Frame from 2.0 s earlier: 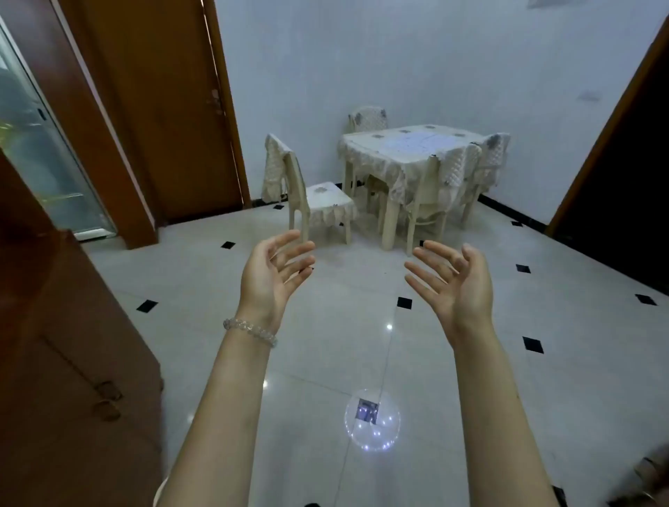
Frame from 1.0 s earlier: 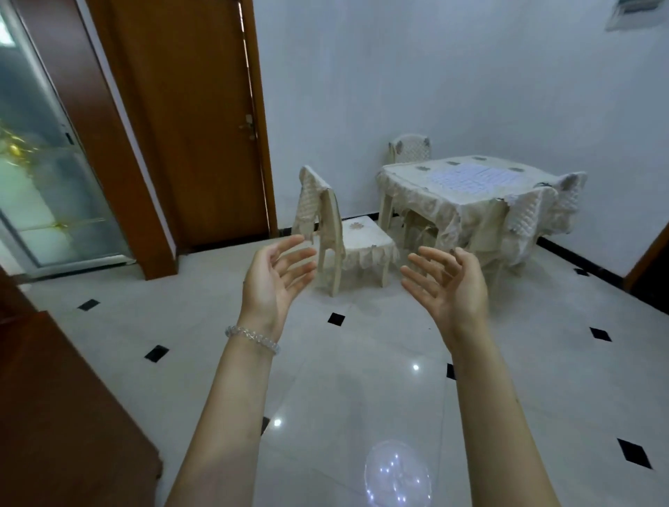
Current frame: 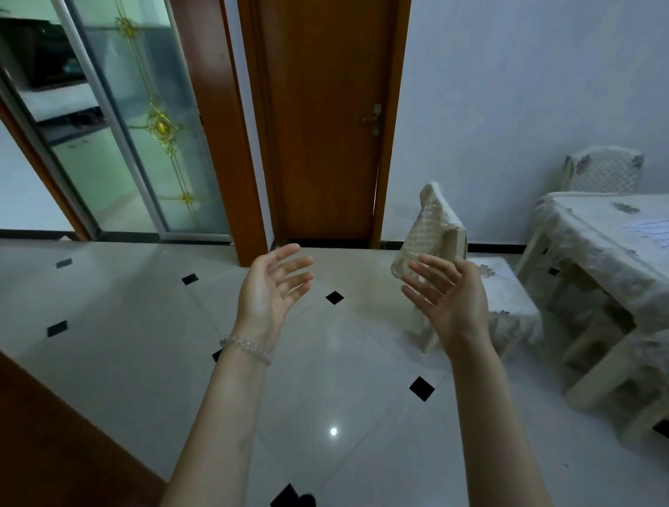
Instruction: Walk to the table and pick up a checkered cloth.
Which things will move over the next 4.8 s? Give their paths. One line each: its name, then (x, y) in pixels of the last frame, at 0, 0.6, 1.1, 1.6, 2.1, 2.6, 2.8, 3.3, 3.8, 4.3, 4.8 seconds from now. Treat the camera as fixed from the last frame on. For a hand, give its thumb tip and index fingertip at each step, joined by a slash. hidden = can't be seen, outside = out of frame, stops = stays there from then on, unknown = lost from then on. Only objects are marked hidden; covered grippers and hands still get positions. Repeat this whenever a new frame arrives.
left hand: (274, 255)/(299, 248) (272, 152)/(288, 151) (312, 124)/(322, 124) (322, 112)/(330, 112) (345, 93)/(352, 94) (394, 94)/(399, 95) (413, 88)/(418, 89) (458, 94)/(463, 95) (506, 89)/(511, 91) (564, 91)/(569, 93) (618, 101)/(622, 103)
right hand: (452, 261)/(418, 260) (373, 161)/(356, 162) (384, 131)/(372, 133) (380, 118)/(371, 119) (386, 104)/(381, 106) (431, 105)/(425, 104) (448, 99)/(442, 99) (485, 106)/(482, 105) (522, 102)/(520, 102) (582, 103)/(581, 103) (631, 115)/(630, 116)

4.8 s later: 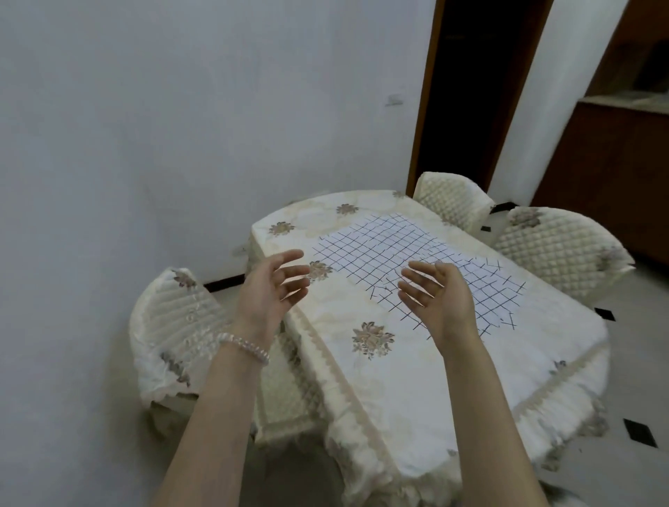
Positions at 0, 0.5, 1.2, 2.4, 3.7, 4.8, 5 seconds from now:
white checkered cloth: (371, 249) (371, 249) (371, 249) (367, 242) (396, 271) (452, 285) (452, 300)
left hand: (287, 258)/(304, 254) (331, 186)/(346, 187) (380, 202)/(392, 205) (349, 270)/(352, 267) (375, 262)/(366, 269) (412, 251)/(409, 254) (419, 259)/(418, 273)
right hand: (431, 266)/(408, 266) (437, 219)/(420, 216) (459, 238)/(446, 234) (358, 275)/(360, 272) (415, 280)/(415, 289) (523, 243)/(518, 244) (527, 260)/(521, 257)

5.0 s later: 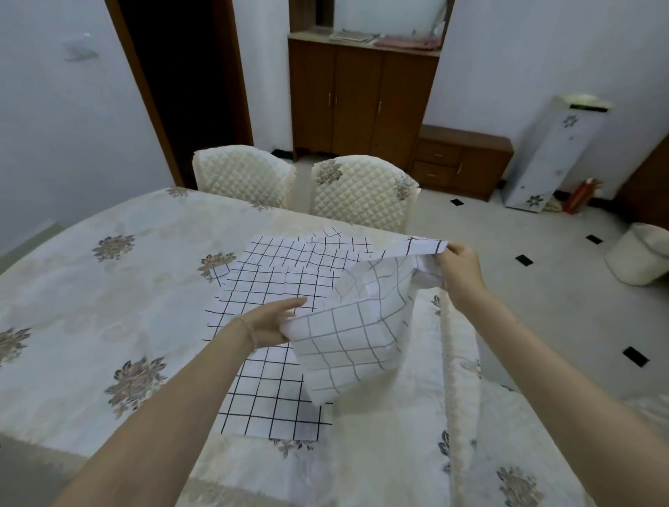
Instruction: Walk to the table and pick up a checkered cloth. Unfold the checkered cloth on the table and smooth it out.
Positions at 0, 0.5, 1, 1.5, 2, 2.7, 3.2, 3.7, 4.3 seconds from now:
white checkered cloth: (361, 319) (370, 314) (345, 379) (344, 350) (345, 360) (348, 374) (347, 371) (345, 367) (348, 351)
left hand: (310, 301)/(311, 314) (290, 272)/(295, 268) (293, 318)/(280, 306) (306, 295)/(294, 280) (291, 342)/(268, 328) (290, 395)/(283, 370) (304, 402)/(300, 374) (344, 352)/(344, 332) (330, 310)/(328, 292)
right hand: (433, 252)/(428, 252) (439, 255)/(443, 260) (404, 319)/(406, 325) (383, 307)/(393, 291) (355, 332)/(360, 316) (349, 387)/(356, 364) (380, 403)/(391, 378) (361, 338)/(369, 322) (389, 313)/(396, 298)

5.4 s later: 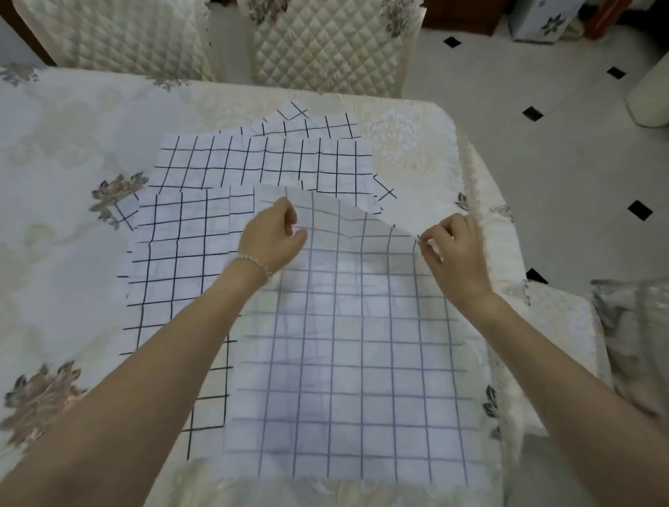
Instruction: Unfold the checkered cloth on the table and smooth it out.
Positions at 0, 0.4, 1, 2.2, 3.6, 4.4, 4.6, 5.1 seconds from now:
white checkered cloth: (350, 340) (363, 366) (356, 409) (355, 406) (346, 400) stops
left hand: (302, 231)/(292, 225) (297, 311)/(293, 322) (268, 454)/(258, 480) (326, 437)/(326, 410) (305, 371)/(301, 332) (288, 341)/(284, 305) (280, 340)/(276, 304) (281, 340)/(275, 304)
right hand: (430, 244)/(429, 241) (452, 360)/(448, 358) (452, 474)/(442, 469) (439, 493)/(429, 481) (365, 346)/(377, 311) (413, 344)/(433, 310) (413, 344)/(433, 310) (373, 375)/(390, 336)

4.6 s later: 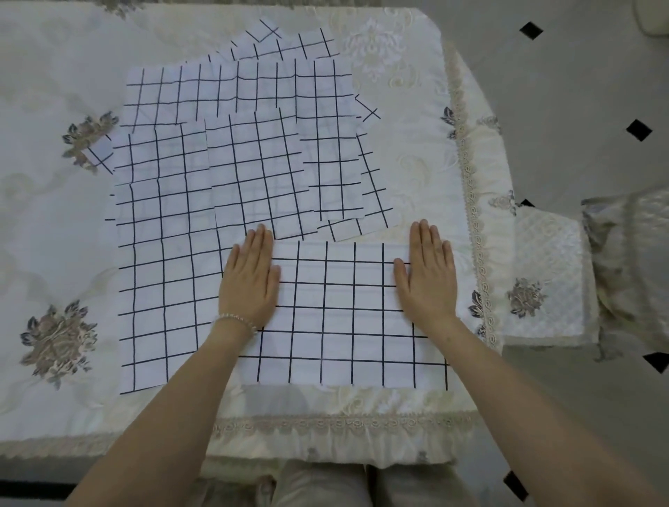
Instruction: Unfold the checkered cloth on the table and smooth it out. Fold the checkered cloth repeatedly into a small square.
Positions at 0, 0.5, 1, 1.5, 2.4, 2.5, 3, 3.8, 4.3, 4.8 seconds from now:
white checkered cloth: (343, 314) (340, 313) (339, 314) (346, 314) (407, 319) (410, 319) (404, 314) (401, 312) stops
left hand: (273, 265)/(266, 232) (274, 265)/(264, 232) (245, 323)/(216, 307) (251, 350)/(242, 356) (464, 353)/(444, 346) (426, 335)/(413, 335) (370, 349)/(365, 333) (376, 315)/(363, 278) (380, 306)/(363, 275) (380, 267)/(374, 234)
right hand: (402, 258)/(420, 226) (365, 290)/(379, 254) (402, 286)/(418, 252) (402, 287)/(420, 252) (442, 291)/(445, 295) (443, 293)/(446, 293) (449, 292)/(458, 284) (393, 302)/(397, 268) (421, 304)/(434, 270) (425, 303)/(434, 268)

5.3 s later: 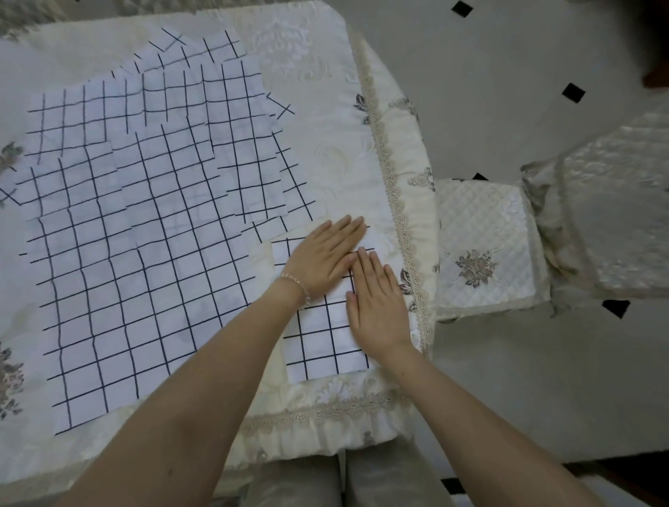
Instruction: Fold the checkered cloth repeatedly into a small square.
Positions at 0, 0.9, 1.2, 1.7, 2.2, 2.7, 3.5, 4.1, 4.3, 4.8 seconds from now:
white checkered cloth: (326, 305) (329, 303) (330, 304) (281, 300) (272, 300) (272, 303) (313, 291) stops
left hand: (352, 253)/(360, 226) (290, 279)/(290, 260) (288, 242)/(281, 234) (207, 289)/(203, 283) (218, 350)/(206, 342) (215, 349)/(217, 347) (305, 342)/(302, 327) (294, 278)/(281, 252) (303, 285)/(283, 249) (311, 296)/(293, 266)
right hand: (352, 288)/(360, 256) (352, 291)/(359, 255) (350, 290)/(358, 255) (327, 266)/(331, 230) (287, 294)/(291, 258) (311, 268)/(303, 243) (336, 285)/(337, 269) (341, 279)/(340, 267) (286, 280)/(287, 247) (325, 271)/(324, 238)

